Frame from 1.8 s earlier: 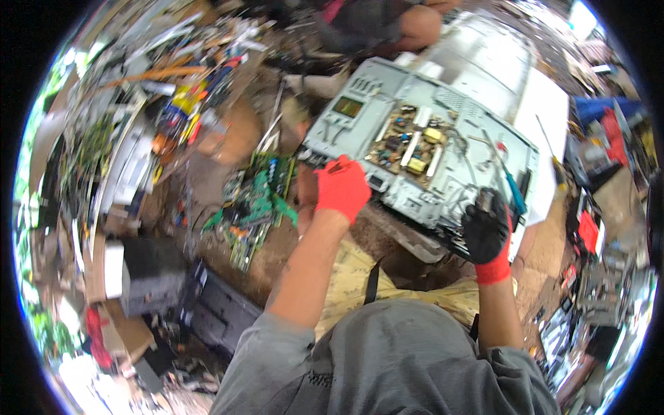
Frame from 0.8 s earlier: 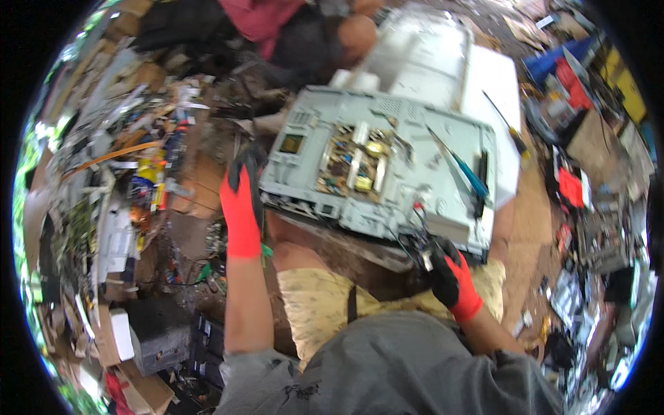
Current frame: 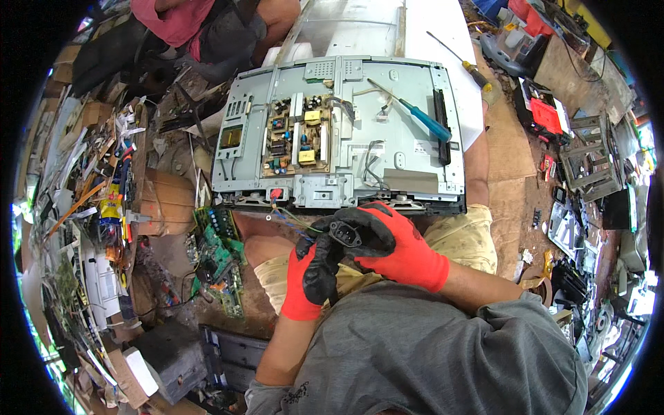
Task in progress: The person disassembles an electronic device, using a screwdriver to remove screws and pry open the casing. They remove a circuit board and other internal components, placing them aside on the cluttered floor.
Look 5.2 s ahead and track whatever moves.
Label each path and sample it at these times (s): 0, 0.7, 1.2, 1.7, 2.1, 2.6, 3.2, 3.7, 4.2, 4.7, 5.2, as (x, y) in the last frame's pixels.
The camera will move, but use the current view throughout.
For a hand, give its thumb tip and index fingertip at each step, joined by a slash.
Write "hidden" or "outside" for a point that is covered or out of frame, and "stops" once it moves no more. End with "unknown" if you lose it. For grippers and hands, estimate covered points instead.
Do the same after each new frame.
power inlet socket with wires: (343, 233) (349, 234) (343, 241) (282, 224) hidden hidden hidden hidden hidden hidden hidden
teal-handled screwdriver: (415, 112) (415, 112) (415, 112) (415, 112) (415, 112) (415, 112) (423, 103) (397, 86) (293, 64) (389, 139) (378, 143)
left hand: (322, 236)/(332, 220) (330, 241)/(330, 229) (318, 238)/(327, 224) (261, 239)/(266, 228) (31, 281)/(36, 272) (219, 258)/(209, 253) (283, 201)/(281, 178) (247, 165)/(244, 139) (227, 139)/(226, 123) (256, 120)/(254, 105) (253, 125)/(254, 115)
right hand: (359, 260)/(353, 214) (369, 259)/(363, 209) (360, 263)/(353, 225) (384, 251)/(367, 216) (387, 249)/(366, 228) (432, 190)/(432, 162) (448, 130)/(449, 104) (449, 87)/(447, 65) (313, 41)/(302, 23) (417, 161)/(422, 144) (398, 173)/(402, 152)

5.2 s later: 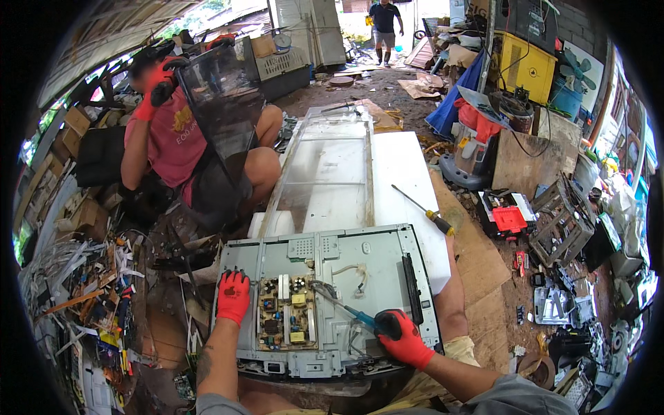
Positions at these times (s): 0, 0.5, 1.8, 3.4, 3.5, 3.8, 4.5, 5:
teal-handled screwdriver: (359, 315) (360, 316) (362, 313) (371, 328) stops
left hand: (244, 291)/(245, 281) (246, 289)/(245, 278) (225, 318)/(218, 306) (281, 371)/(288, 366) (280, 369)/(287, 365) (286, 353)/(288, 352) (301, 329)/(304, 334) (315, 334)/(312, 330)
right hand: (379, 337)/(381, 319) (381, 336)/(382, 320) (388, 330)/(386, 314) (334, 412)/(319, 387) (333, 413)/(317, 389) (330, 402)/(317, 374) (334, 385)/(323, 370) (346, 373)/(332, 353)

